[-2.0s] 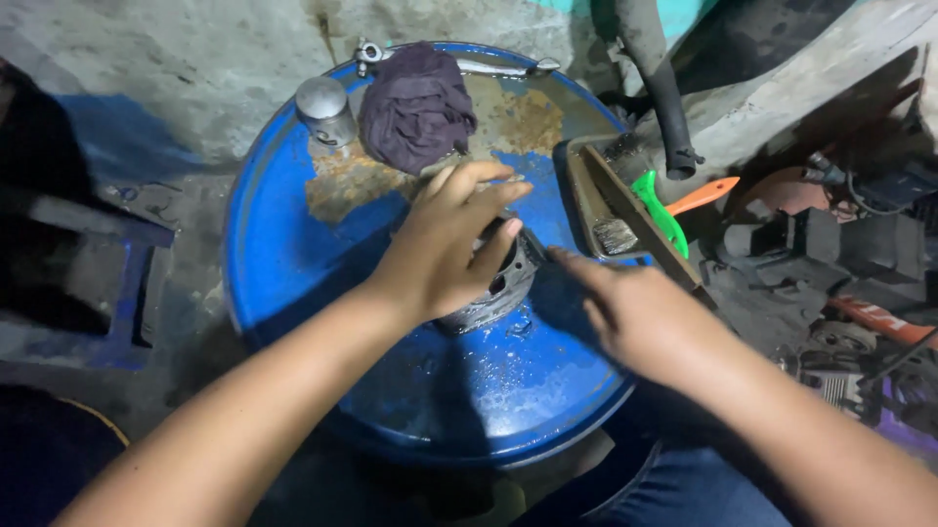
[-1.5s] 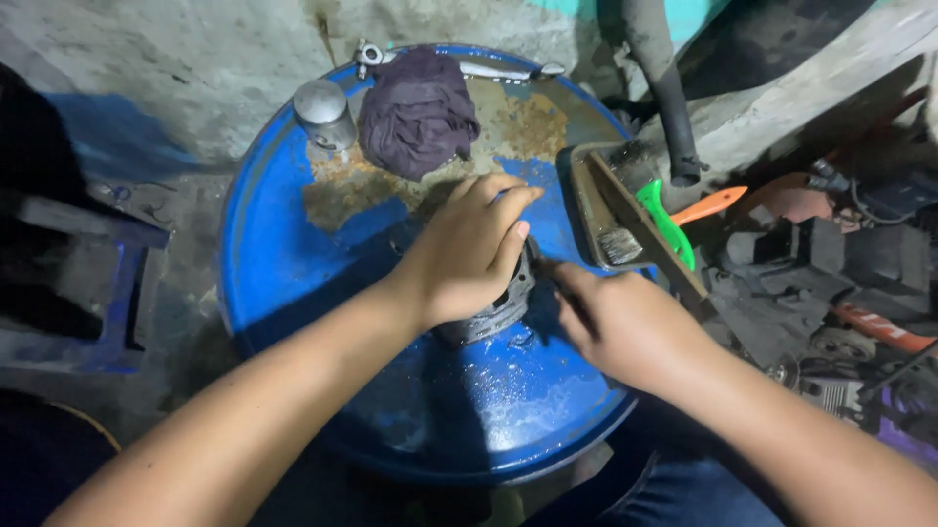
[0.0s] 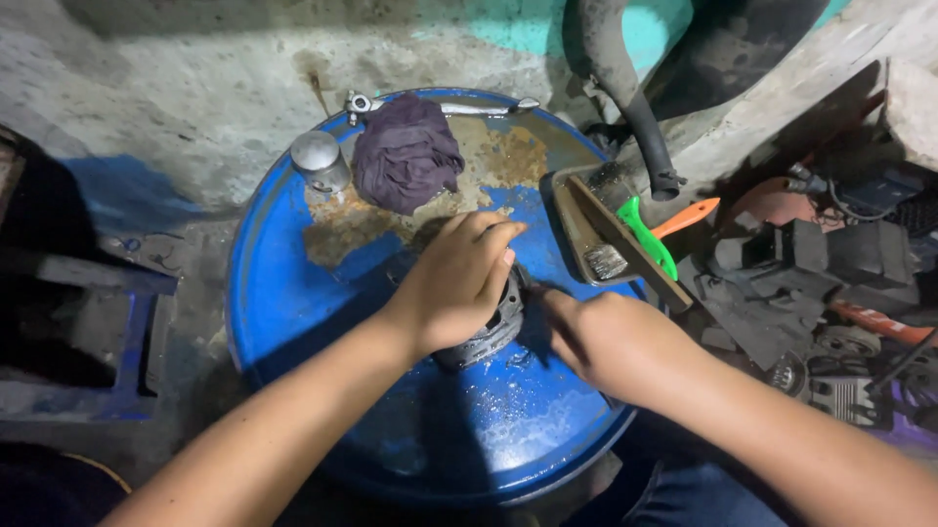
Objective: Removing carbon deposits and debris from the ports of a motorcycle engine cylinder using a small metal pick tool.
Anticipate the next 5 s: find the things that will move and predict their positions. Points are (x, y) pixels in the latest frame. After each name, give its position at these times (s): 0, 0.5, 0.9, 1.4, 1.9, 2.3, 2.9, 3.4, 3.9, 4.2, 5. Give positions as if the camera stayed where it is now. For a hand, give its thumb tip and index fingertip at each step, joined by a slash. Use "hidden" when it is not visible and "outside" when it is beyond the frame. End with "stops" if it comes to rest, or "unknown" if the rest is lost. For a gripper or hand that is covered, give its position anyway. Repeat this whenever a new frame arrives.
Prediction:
small dark metal cleaning tool: (535, 290) (536, 298) (540, 298) (532, 277) (528, 270) (521, 263) (543, 284) (541, 285) (526, 273) (536, 289) (531, 273)
left hand: (507, 251)/(523, 233) (507, 248)/(522, 230) (505, 248)/(521, 230) (504, 246)/(522, 224) (499, 310)/(500, 277) (492, 339)/(491, 318) (491, 347)/(496, 301) (482, 349)/(494, 300) (478, 357)/(494, 301) stops
right hand: (546, 332)/(549, 311) (557, 342)/(551, 315) (554, 332)/(557, 319) (539, 311)/(548, 304) (542, 298)/(537, 288) (537, 294)/(517, 256) (564, 317)/(531, 281) (554, 309)/(536, 288) (542, 301)/(518, 270) (561, 331)/(534, 290) (548, 304)/(527, 263)

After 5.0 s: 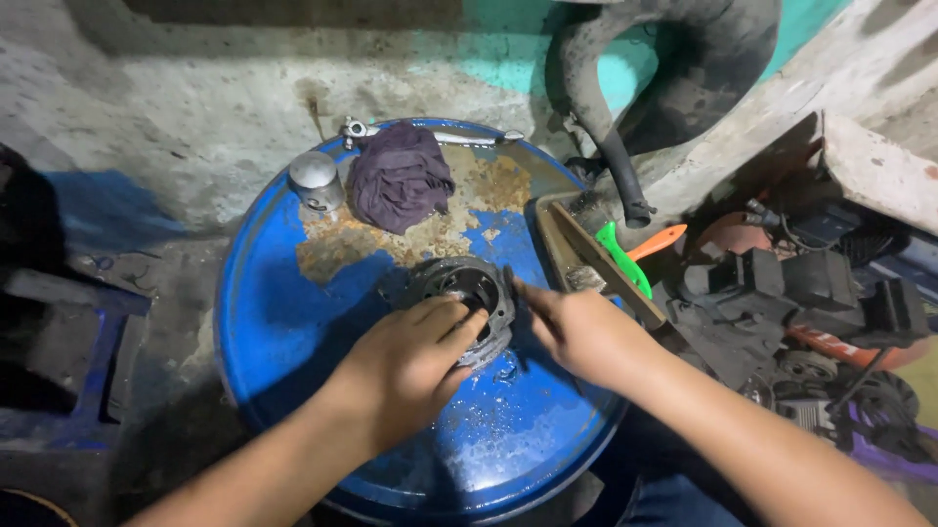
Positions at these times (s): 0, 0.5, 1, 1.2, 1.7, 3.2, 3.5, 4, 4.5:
small dark metal cleaning tool: (516, 290) (516, 294) (518, 301) (517, 302) (510, 283) (481, 246) (490, 240) (478, 241) (490, 233)
right hand: (532, 319)/(512, 281) (533, 324)/(513, 292) (536, 336)/(522, 319) (533, 334)/(521, 317) (540, 312)/(523, 298) (519, 265)/(461, 259) (533, 252)/(470, 254) (501, 246)/(456, 259) (512, 236)/(473, 249)

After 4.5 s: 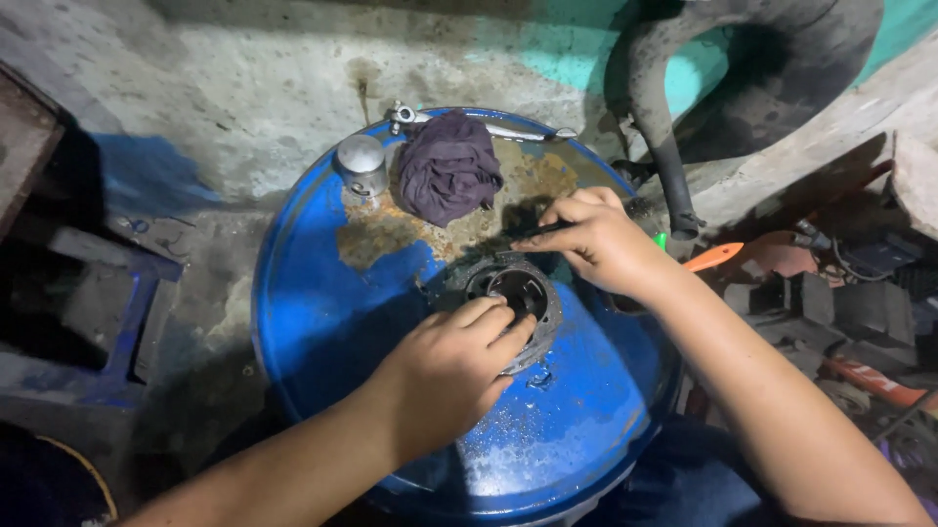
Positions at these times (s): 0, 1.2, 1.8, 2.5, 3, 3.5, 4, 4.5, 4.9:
right hand: (558, 238)/(518, 248) (559, 241)/(521, 247) (537, 250)/(500, 257) (568, 243)/(524, 249) (558, 251)/(511, 253) (551, 252)/(507, 256) (555, 254)/(509, 253) (565, 241)/(520, 248) (556, 248)/(511, 255)

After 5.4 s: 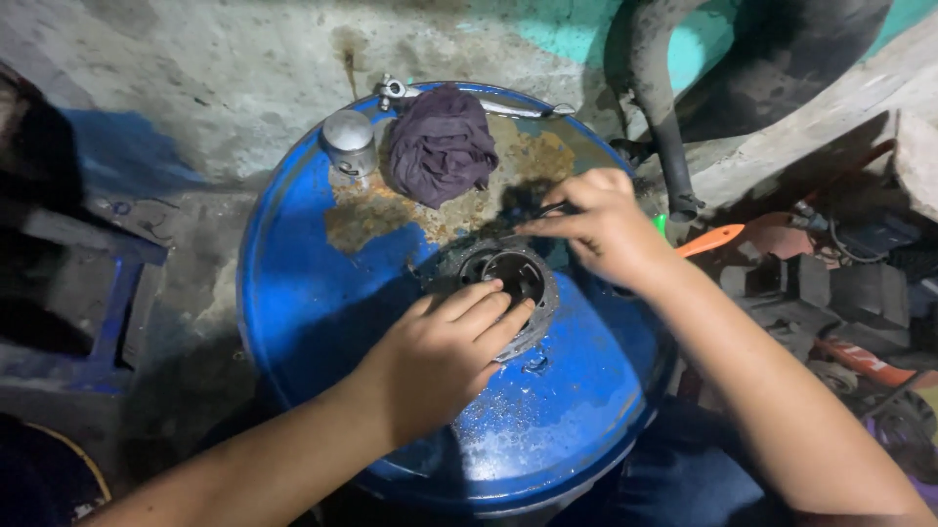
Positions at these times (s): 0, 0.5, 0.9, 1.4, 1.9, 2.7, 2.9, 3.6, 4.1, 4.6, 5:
right hand: (569, 223)/(520, 229) (567, 222)/(526, 228) (569, 221)/(523, 227) (574, 229)/(525, 227) (560, 232)/(510, 230) (573, 229)/(524, 230) (550, 234)/(503, 238) (573, 225)/(522, 227) (565, 234)/(514, 233) (566, 234)/(513, 231) (577, 231)/(521, 230)

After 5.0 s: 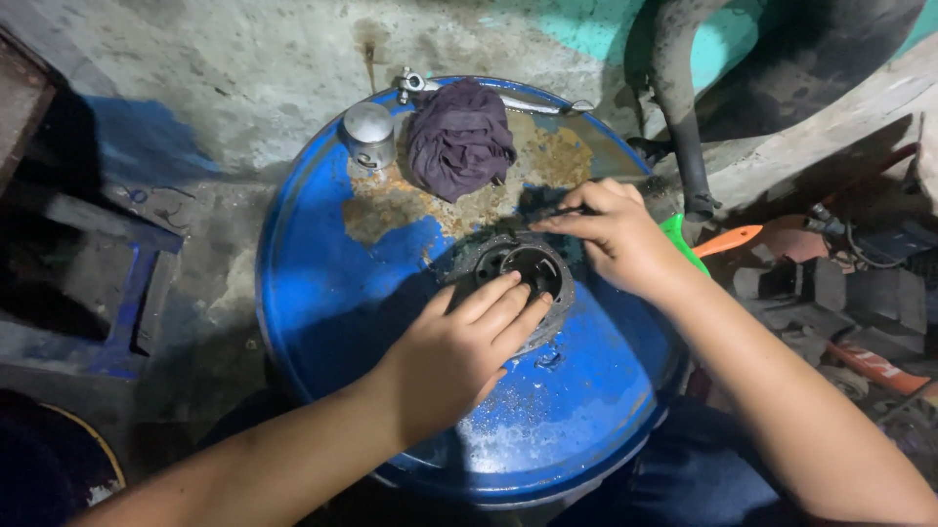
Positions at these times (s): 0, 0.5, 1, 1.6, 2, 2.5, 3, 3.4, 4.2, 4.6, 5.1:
small dark metal cleaning tool: (554, 215) (540, 220) (536, 222) (556, 215) (558, 216) (563, 211) (540, 212) (557, 201) (508, 221) (499, 237) (507, 232)
left hand: (496, 371)/(546, 300) (500, 369)/(545, 300) (499, 371)/(545, 301) (500, 378)/(546, 301) (501, 377)/(544, 301) (501, 373)/(546, 300) (504, 373)/(547, 302) (500, 369)/(548, 302) (500, 372)/(545, 301) (489, 343)/(543, 305) (444, 213)/(464, 192)
right hand: (592, 228)/(536, 226) (556, 236)/(516, 235) (559, 233)/(512, 237) (585, 225)/(538, 226) (588, 222)/(540, 227) (587, 217)/(550, 225) (567, 226)/(543, 199) (582, 218)/(566, 194) (506, 204)/(515, 207) (499, 222)/(514, 226) (511, 208)/(536, 221)

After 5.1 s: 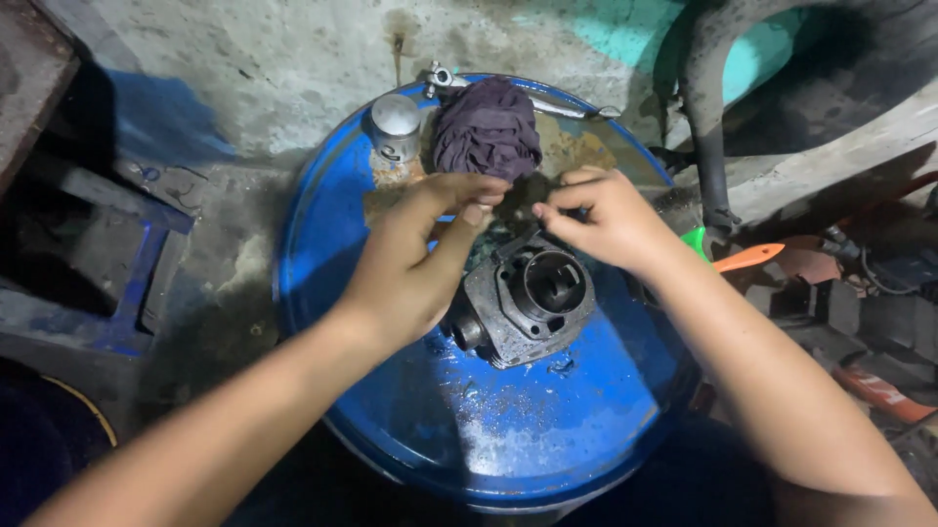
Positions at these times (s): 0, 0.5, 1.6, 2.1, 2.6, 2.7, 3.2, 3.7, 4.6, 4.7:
small dark metal cleaning tool: (531, 234) (530, 231) (486, 284) (515, 242) (518, 244) (503, 271) (517, 248) (517, 254) (535, 222) (530, 227)
left hand: (479, 210)/(501, 191) (436, 167)/(463, 152) (467, 165)/(498, 192) (481, 149)/(536, 162) (490, 160)/(544, 196) (507, 171)/(555, 206) (470, 150)/(537, 208) (447, 147)/(494, 218) (461, 152)/(536, 219) (457, 157)/(527, 224)
right hand: (537, 210)/(561, 225) (538, 207)/(553, 212) (489, 270)/(509, 245) (516, 212)/(531, 211) (518, 218)/(532, 219) (497, 243)/(519, 244) (509, 221)/(531, 222) (512, 233)/(531, 234) (537, 192)/(556, 194) (530, 198)/(548, 208)

